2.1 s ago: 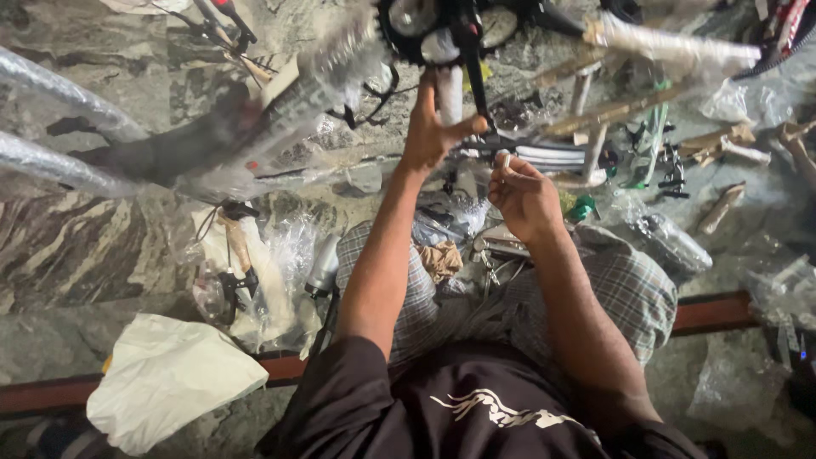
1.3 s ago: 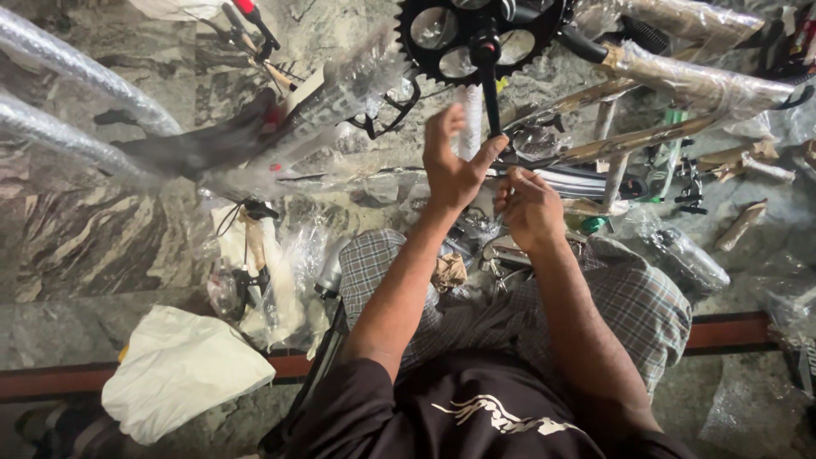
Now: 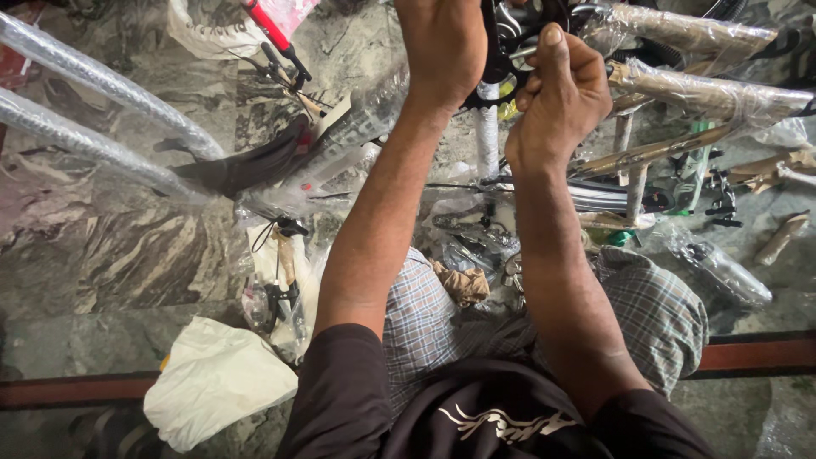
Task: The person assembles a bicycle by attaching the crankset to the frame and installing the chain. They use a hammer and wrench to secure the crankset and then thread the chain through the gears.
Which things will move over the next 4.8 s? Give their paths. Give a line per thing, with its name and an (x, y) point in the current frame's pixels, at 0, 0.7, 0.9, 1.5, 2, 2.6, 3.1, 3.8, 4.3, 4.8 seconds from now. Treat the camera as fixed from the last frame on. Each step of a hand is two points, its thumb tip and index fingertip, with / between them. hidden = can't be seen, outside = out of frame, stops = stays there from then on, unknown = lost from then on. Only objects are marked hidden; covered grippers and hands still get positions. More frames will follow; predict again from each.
black crankset with chainring: (500, 41) (506, 44) (505, 42) (509, 47) (492, 61) (492, 66) (492, 69) (510, 36) hidden hidden
steel claw hammer: (538, 270) (538, 270) (538, 270) (538, 270) (538, 270) (538, 270) (554, 262) (572, 109) (601, 96) (605, 82)
metal cotter pin: (524, 52) (528, 51) (530, 49) (522, 21) hidden hidden hidden hidden hidden hidden
left hand: outside/(485, 4) outside outside outside (447, 82)/(447, 69) (460, 203)/(483, 215) (436, 123)/(453, 139) outside/(452, 27) unknown
right hand: (559, 36)/(553, 48) (564, 28)/(558, 48) (558, 28)/(555, 48) (535, 37)/(536, 70) (554, 93)/(542, 80) (551, 277)/(548, 275) (526, 283)/(532, 274) (573, 166)/(570, 158) (596, 104)/(603, 53) (594, 120)/(599, 59)

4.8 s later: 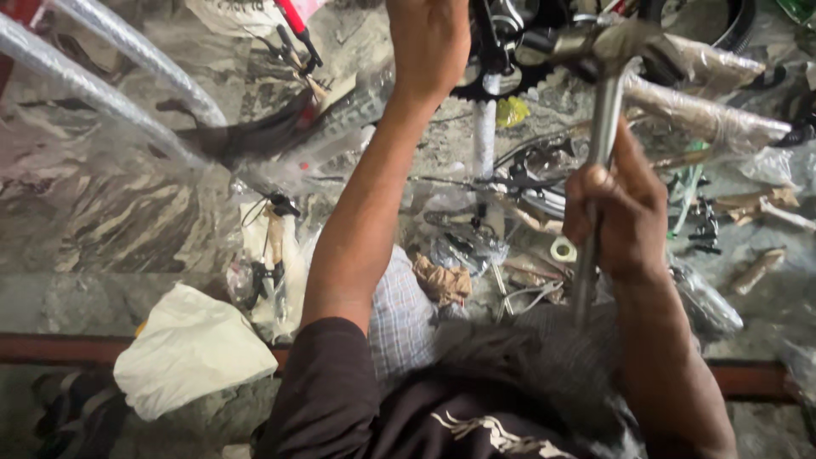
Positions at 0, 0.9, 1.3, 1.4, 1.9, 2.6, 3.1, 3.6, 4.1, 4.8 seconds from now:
black crankset with chainring: hidden (516, 21) (541, 16) (538, 23) (521, 34) (536, 32) (524, 32) (524, 32) (546, 0) (441, 76)
steel claw hammer: (604, 134) outside outside outside outside outside outside outside outside outside
right hand: (592, 163)/(603, 99) (647, 123)/(629, 81) (614, 135)/(601, 87) (691, 119)/(682, 79) (640, 124)/(637, 70) (609, 162)/(613, 112) (641, 129)/(626, 94) (606, 136)/(585, 100) outside (668, 37)/outside

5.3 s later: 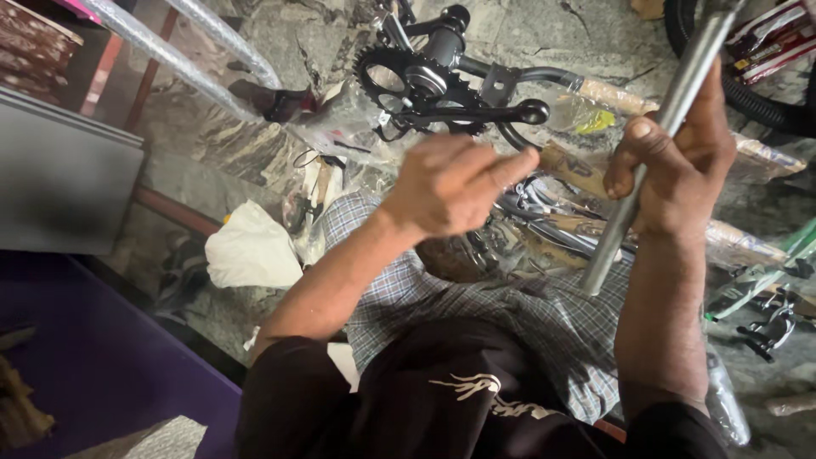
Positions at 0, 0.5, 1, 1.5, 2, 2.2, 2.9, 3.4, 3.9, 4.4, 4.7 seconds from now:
black crankset with chainring: (423, 96) (420, 104) (411, 113) (413, 112) (419, 115) (419, 109) (418, 105) (418, 110) (418, 110) (426, 107) (426, 108)
steel claw hammer: (682, 96) (660, 116) (650, 128) (631, 146) (638, 135) (636, 141) (570, 133) stops
left hand: (500, 158)/(531, 141) (365, 98)/(376, 57) (331, 114)/(334, 78) (344, 139)/(331, 105) (381, 122)/(375, 84) (350, 138)/(344, 102) (354, 99)/(346, 49) (323, 101)/(311, 53) (471, 199)/(477, 167) (392, 164)/(379, 133) (495, 199)/(505, 168)
right hand: (636, 118)/(698, 50) (618, 149)/(673, 67) (612, 170)/(654, 89) (615, 196)/(628, 108) (611, 186)/(631, 95) (610, 191)/(629, 100) (589, 205)/(576, 137) (573, 179)/(574, 154) (567, 182)/(570, 141) (572, 180)/(579, 140) (569, 177)/(576, 132)

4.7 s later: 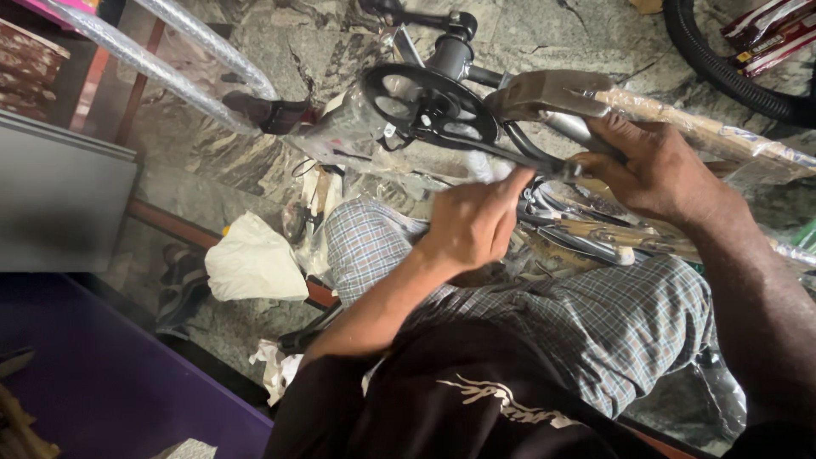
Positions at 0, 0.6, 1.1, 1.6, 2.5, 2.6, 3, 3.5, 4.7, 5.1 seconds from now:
black crankset with chainring: (430, 110) (433, 109) (438, 104) (437, 110) (446, 103) (452, 102) (446, 101) (457, 99) (449, 106) (444, 121)
steel claw hammer: (576, 128) (580, 130) (589, 132) (589, 133) (600, 131) (602, 131) (599, 126) (597, 119) (642, 122) (618, 152)
left hand: (506, 199)/(516, 168) (473, 193)/(472, 184) (361, 114)/(352, 81) (500, 183)/(508, 151) (473, 126)/(473, 99) (404, 86)/(392, 71) (308, 86)/(335, 79) (501, 45)/(493, 21) outside/(390, 3) outside/(350, 18)
right hand: (581, 173)/(586, 125) (584, 174)/(589, 136) (596, 173)/(598, 131) (598, 177)/(601, 140) (602, 173)/(605, 136) (601, 174)/(610, 142) (600, 171)/(608, 141) (596, 158)/(593, 120) (635, 99)/(610, 67) (613, 133)/(574, 100)

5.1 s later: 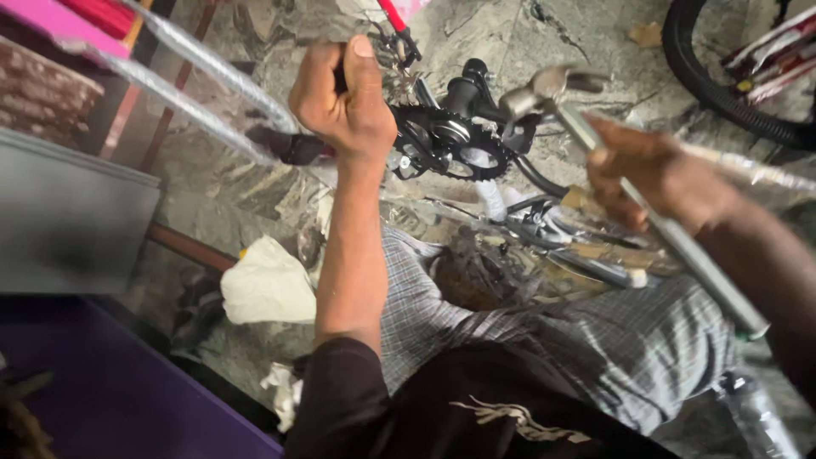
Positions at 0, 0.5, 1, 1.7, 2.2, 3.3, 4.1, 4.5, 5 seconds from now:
black crankset with chainring: (444, 143) (434, 123) (425, 132) (436, 130) (439, 126) (428, 142) (354, 213) stops
steel claw hammer: (612, 172) (647, 143) (647, 149) (676, 162) (666, 141) (560, 297) (484, 314) (452, 336) (452, 336)
left hand: (354, 22)/(355, 49) (317, 111)/(319, 111) (518, 216)/(523, 207) (397, 186)/(385, 156) (467, 153)/(464, 115) (419, 189)/(410, 172) (436, 208)/(477, 217) (440, 206)/(484, 211) (447, 220)/(489, 212)
right hand: (607, 154)/(568, 122) (650, 139)/(622, 77) (652, 142)/(640, 74) (668, 150)/(659, 78) (660, 145)/(653, 72) (607, 238)/(627, 206) (489, 320)/(492, 298) (487, 295)/(489, 294) (440, 244)/(441, 237)

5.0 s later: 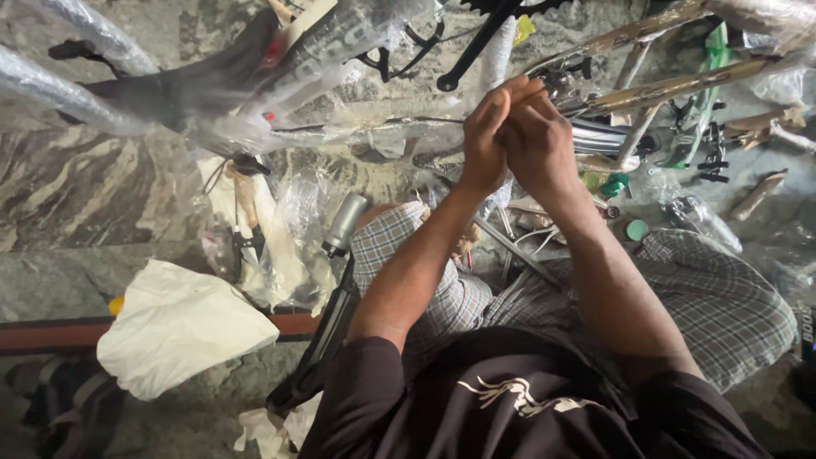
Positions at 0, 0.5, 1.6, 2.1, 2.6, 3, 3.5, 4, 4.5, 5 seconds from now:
black crankset with chainring: (497, 15) (497, 15) (497, 15) (497, 15) (497, 15) (497, 15) outside outside outside outside
small metal nut: hidden hidden hidden (505, 128) (507, 130) (509, 131) (538, 60) outside outside outside
left hand: (494, 94)/(523, 77) (488, 89)/(526, 70) (487, 102)/(520, 85) (483, 100)/(516, 82) (494, 99)/(526, 84) (510, 93)/(532, 72) (522, 11)/(516, 15) outside (549, 15)/outside (557, 18)/outside
right hand: (501, 123)/(505, 109) (498, 132)/(500, 127) (503, 131)/(509, 135) (511, 124)/(509, 126) (507, 139)/(502, 139) (509, 131)/(514, 123) outside outside outside outside

